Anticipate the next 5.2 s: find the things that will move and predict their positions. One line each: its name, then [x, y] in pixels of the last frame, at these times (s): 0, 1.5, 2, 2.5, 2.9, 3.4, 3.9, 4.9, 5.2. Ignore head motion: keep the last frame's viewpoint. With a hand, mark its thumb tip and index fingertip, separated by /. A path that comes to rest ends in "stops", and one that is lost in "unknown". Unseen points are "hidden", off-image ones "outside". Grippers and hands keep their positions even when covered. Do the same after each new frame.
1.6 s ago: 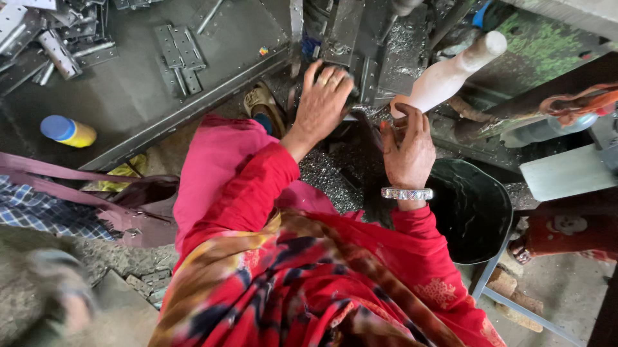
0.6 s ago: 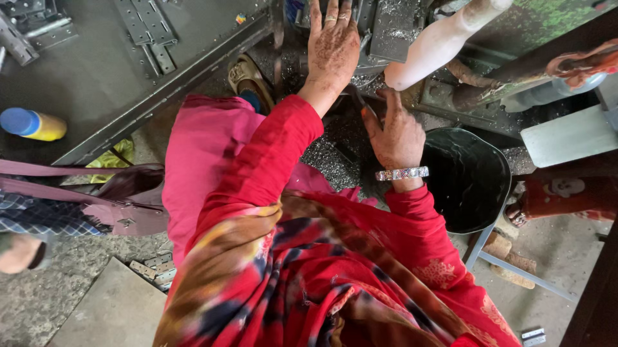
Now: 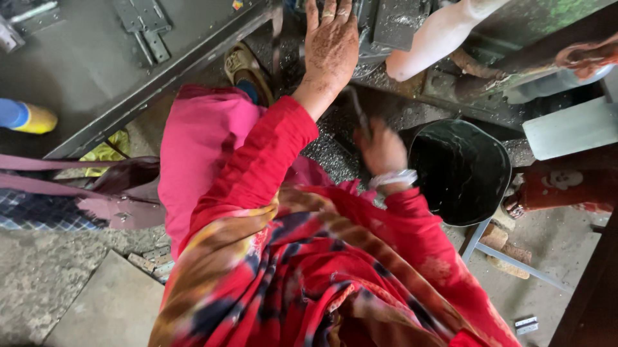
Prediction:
bent metal lever handle: [359, 111] [349, 113] [360, 88] [360, 88] [360, 88] [360, 88] [372, 98] [358, 127] [361, 108]
steel hinge: hidden hidden hidden hidden outside outside [349, 10] outside outside
left hand: [353, 29]/[350, 4] outside unknown
right hand: [356, 132]/[372, 124] [349, 133]/[362, 125] [387, 84]/[396, 68] [380, 79]/[387, 68] [373, 87]/[385, 73] [370, 92]/[387, 80] [361, 106]/[382, 84] [354, 147]/[368, 144] [360, 132]/[378, 128]

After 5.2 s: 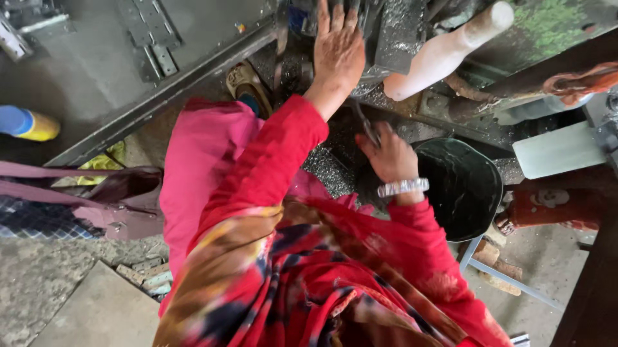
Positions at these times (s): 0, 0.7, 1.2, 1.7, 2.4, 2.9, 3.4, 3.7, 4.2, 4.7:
bent metal lever handle: [362, 120] [360, 134] [367, 115] [367, 112] [367, 116] [368, 122] [357, 131] [361, 125] [360, 132] [358, 129]
steel hinge: [355, 13] [348, 37] [342, 56] [355, 25] [358, 28] [362, 30] [359, 21] hidden hidden hidden
left hand: [357, 36]/[355, 18] [363, 11]/outside [337, 71]/[345, 59] [354, 49]/[349, 36] [354, 60]/[351, 30] [356, 44]/[358, 21] [352, 46]/[349, 25] [359, 42]/[356, 23] [356, 40]/[355, 18] [355, 24]/[352, 7]
right hand: [361, 143]/[378, 139] [353, 156]/[369, 157] [374, 118]/[388, 104] [372, 119]/[384, 112] [365, 126]/[378, 113] [361, 130]/[374, 117] [351, 148]/[370, 141] [356, 147]/[375, 137] [354, 148]/[370, 143] [354, 145]/[372, 138]

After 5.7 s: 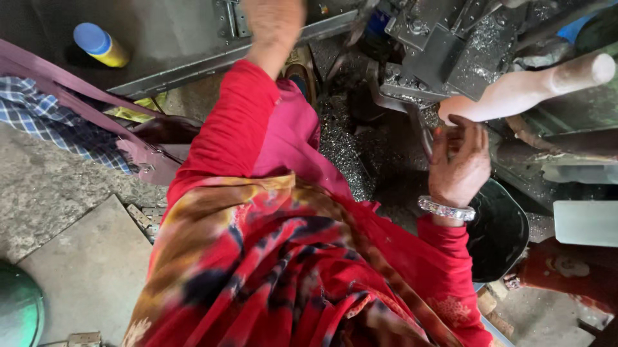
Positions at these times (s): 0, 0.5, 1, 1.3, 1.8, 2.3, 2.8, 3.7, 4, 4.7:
bent metal lever handle: [423, 133] [423, 133] [423, 133] [423, 133] [423, 133] [423, 133] [423, 133] [419, 138] [398, 153] [404, 151]
steel hinge: outside outside outside outside [437, 75] [494, 136] [495, 130] [464, 58] [469, 46] [470, 39]
right hand: [439, 132]/[453, 121] [435, 125]/[446, 119] [436, 123]/[451, 116] [438, 123]/[451, 118] [439, 130]/[480, 100] [461, 133]/[467, 109] [475, 134]/[492, 117] [416, 151]/[439, 138] [395, 170]/[414, 165] [399, 167]/[419, 162]

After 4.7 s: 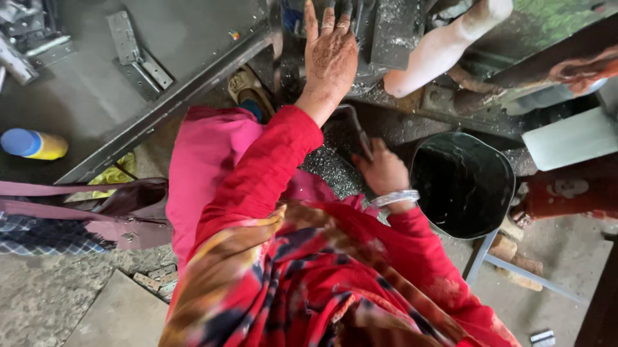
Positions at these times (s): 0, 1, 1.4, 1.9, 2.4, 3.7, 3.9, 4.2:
bent metal lever handle: [361, 135] [366, 124] [367, 125] [368, 123] [368, 123] [362, 143] [363, 139] [358, 143]
steel hinge: [355, 19] [360, 43] [363, 55] [355, 40] [360, 30] [357, 19] [361, 26] hidden
left hand: [352, 39]/[347, 28] [361, 34]/[355, 18] [351, 63]/[353, 43] [354, 67]/[346, 50] [357, 56]/[351, 33] [355, 44]/[350, 29] [353, 51]/[350, 33] [354, 49]/[349, 34]
right hand: [358, 153]/[376, 141] [364, 150]/[379, 137] [364, 140]/[382, 134] [363, 143]/[382, 134] [360, 150]/[381, 132] [358, 158]/[375, 151] [357, 158]/[376, 150] [354, 161]/[370, 155]

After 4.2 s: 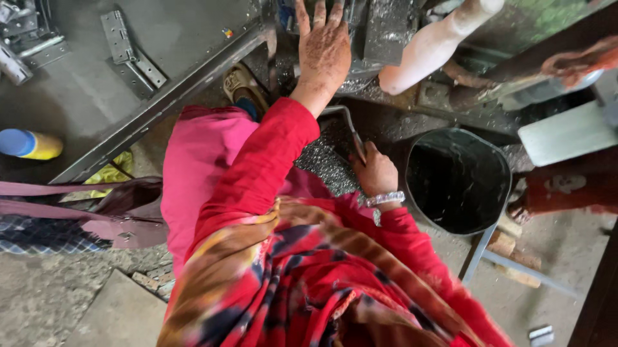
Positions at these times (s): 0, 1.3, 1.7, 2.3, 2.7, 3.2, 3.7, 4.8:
bent metal lever handle: [354, 135] [356, 95] [356, 95] [356, 95] [356, 95] [370, 109] [365, 119] [358, 125]
steel hinge: hidden hidden hidden [180, 24] [328, 28] [353, 17] hidden hidden
right hand: [350, 152]/[367, 147] [370, 80]/[376, 69] [375, 78]/[382, 70] [364, 88]/[379, 81] [367, 91]/[384, 83] [369, 117]/[388, 108] [358, 144]/[375, 137] [348, 147]/[366, 144]

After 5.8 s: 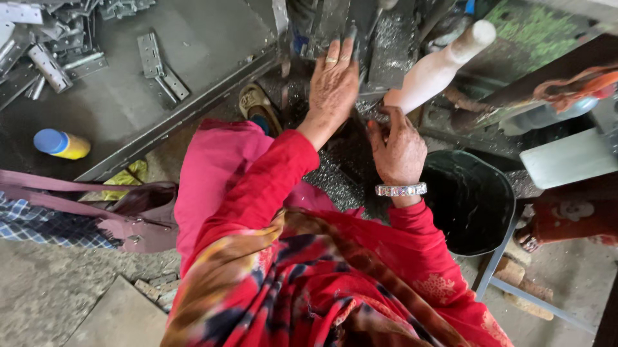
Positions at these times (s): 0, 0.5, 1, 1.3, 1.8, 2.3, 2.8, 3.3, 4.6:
bent metal lever handle: [363, 129] [362, 126] [358, 143] [358, 150] [358, 150] [357, 146] [358, 148] [359, 147] [356, 154]
steel hinge: [355, 52] [357, 46] [352, 52] [355, 48] [357, 47] [353, 45] [358, 50] [359, 39] hidden
left hand: [353, 74]/[353, 60] [352, 61]/[348, 47] [349, 72]/[346, 54] [349, 71]/[343, 56] [351, 70]/[347, 55] [352, 68]/[346, 55] [346, 80]/[346, 65] [353, 60]/[350, 45] [350, 44]/[354, 28]
right hand: [371, 122]/[384, 109] [367, 135]/[384, 120] [352, 161]/[369, 151] [350, 166]/[366, 159] [354, 168]/[371, 166] [355, 160]/[369, 154] [353, 168]/[369, 163] [354, 165]/[372, 160] [351, 174]/[366, 170]

